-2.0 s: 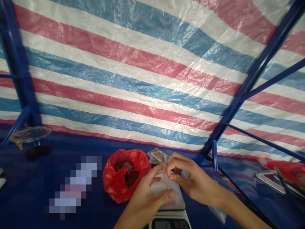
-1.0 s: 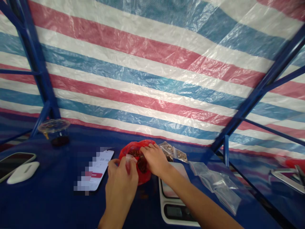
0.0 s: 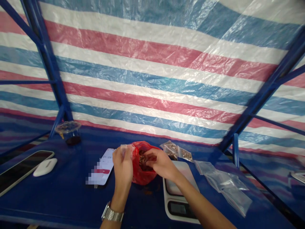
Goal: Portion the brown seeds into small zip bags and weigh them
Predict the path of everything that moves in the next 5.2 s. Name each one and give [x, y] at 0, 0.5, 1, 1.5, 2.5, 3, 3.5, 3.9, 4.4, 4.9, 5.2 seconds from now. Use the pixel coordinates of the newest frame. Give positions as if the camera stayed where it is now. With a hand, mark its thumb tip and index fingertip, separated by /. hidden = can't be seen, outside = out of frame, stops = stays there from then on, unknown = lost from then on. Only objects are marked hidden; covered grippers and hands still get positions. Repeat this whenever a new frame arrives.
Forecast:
small clear zip bag: [125, 151] [148, 155] [145, 154] [131, 161] [125, 163] [121, 159] [143, 163] [144, 163] stops
small clear plastic scoop cup: [147, 159] [153, 149] [150, 149] [148, 154] [145, 161] [149, 161] [153, 155] stops
left hand: [131, 147]/[131, 148] [147, 155]/[147, 145] [149, 154]/[146, 146] [139, 159]/[129, 157] [131, 157]/[126, 153] [128, 157]/[121, 150] [144, 165]/[143, 151] [146, 164]/[145, 156] [144, 165]/[144, 154] [146, 165]/[146, 153] [145, 164]/[147, 153]
right hand: [147, 164]/[143, 158] [156, 153]/[151, 146] [157, 149]/[142, 146] [152, 159]/[144, 154] [147, 165]/[138, 158] [152, 165]/[143, 158] [159, 158]/[149, 152] [155, 160]/[145, 159] [158, 162]/[145, 161] stops

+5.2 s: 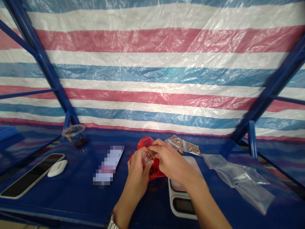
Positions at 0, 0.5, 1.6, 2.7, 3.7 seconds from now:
small clear zip bag: [147, 159] [146, 158] [122, 163] hidden [139, 162]
small clear plastic scoop cup: [152, 153] [148, 153] [152, 156] [147, 161] [142, 157]
left hand: [147, 162]/[148, 150] [150, 160]/[145, 150] [131, 155]/[123, 156] unknown
right hand: [161, 158]/[147, 159] [156, 156]/[136, 154] [159, 161]/[148, 155] [153, 164]/[142, 161] [148, 161]/[135, 157]

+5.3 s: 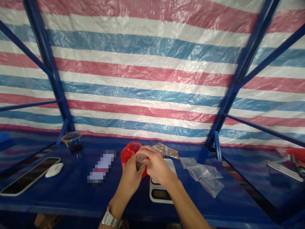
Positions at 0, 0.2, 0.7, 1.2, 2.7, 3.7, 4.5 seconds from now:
small clear zip bag: [140, 163] [142, 164] [143, 161] hidden [120, 161] [126, 165] [127, 167]
small clear plastic scoop cup: [142, 156] [142, 157] [146, 155] [138, 159] [137, 167] [135, 161] [133, 163]
right hand: [147, 164]/[133, 156] [146, 164]/[136, 157] [146, 164]/[140, 153] [141, 161]/[137, 156] [139, 165]/[135, 162] [138, 157]/[132, 153] [135, 157]/[130, 152]

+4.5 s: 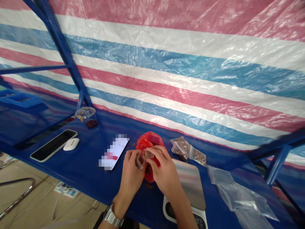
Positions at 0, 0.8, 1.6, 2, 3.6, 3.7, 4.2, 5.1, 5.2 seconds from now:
small clear zip bag: [140, 162] [158, 159] [174, 163] [155, 166] [158, 167] [160, 166] [192, 186] [192, 182] [192, 182]
small clear plastic scoop cup: [147, 155] [160, 153] [148, 155] stops
left hand: [143, 159]/[143, 153] [164, 159]/[158, 145] [177, 171]/[169, 152] [157, 175]/[150, 163] [157, 177]/[152, 162] [159, 177]/[155, 160] [166, 185]/[163, 167] [163, 152]/[158, 146] [163, 152]/[159, 146]
right hand: [151, 158]/[145, 150] [163, 161]/[162, 153] [180, 157]/[181, 147] [159, 155]/[159, 147] [163, 157]/[163, 150] [166, 160]/[166, 154] [190, 165]/[187, 165] [212, 164]/[205, 161] [208, 164]/[202, 161]

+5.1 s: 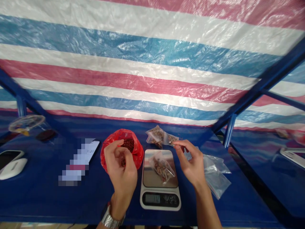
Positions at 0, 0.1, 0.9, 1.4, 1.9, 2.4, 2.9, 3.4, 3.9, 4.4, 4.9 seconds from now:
small clear zip bag: [162, 168] [162, 168] [145, 158] [129, 159] [140, 153] [160, 165] [159, 165] [159, 165] [159, 165] [158, 166] [142, 161]
left hand: [128, 149]/[122, 143] [128, 149]/[123, 143] [136, 166]/[135, 160] [132, 163]/[134, 159] [135, 164]/[133, 148] [136, 159]/[140, 154] [136, 157]/[138, 154] [138, 158]/[141, 155] [139, 160]/[140, 161] [137, 163]/[140, 169] [150, 174]/[136, 149]
right hand: [177, 146]/[172, 145] [174, 148]/[170, 146] [147, 149]/[147, 143] [125, 150]/[123, 150] [141, 149]/[143, 143] [162, 149]/[160, 143] [177, 144]/[174, 141] [168, 149]/[164, 145] [161, 151]/[157, 145] [154, 153]/[151, 145] [141, 153]/[142, 146]

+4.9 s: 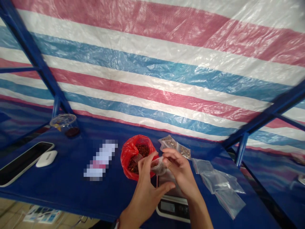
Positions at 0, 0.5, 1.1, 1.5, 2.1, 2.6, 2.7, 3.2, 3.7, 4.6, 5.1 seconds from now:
small clear zip bag: [159, 167] [118, 156] [134, 161] [134, 162] [114, 161] [120, 160] [119, 161] [118, 160] [134, 160] [135, 164] [173, 174]
small clear plastic scoop cup: [138, 158] [139, 160] [146, 151] [139, 153] [142, 153] [137, 158] [139, 156] [142, 158] [140, 151] hidden hidden
left hand: [169, 179]/[156, 154] [128, 152]/[116, 144] [136, 160]/[131, 144] [141, 159]/[130, 142] [122, 152]/[107, 148] [123, 152]/[113, 149] [122, 152]/[113, 149] [121, 153]/[112, 149] [140, 160]/[134, 147] [140, 162]/[129, 149] [155, 170]/[151, 157]
right hand: [163, 158]/[162, 152] [139, 162]/[137, 156] [150, 151]/[153, 142] [142, 159]/[147, 141] [143, 154]/[141, 148] [138, 159]/[136, 154] [139, 159]/[137, 154] [140, 159]/[138, 155] [143, 155]/[141, 149] [142, 158]/[139, 156] [176, 157]/[173, 157]

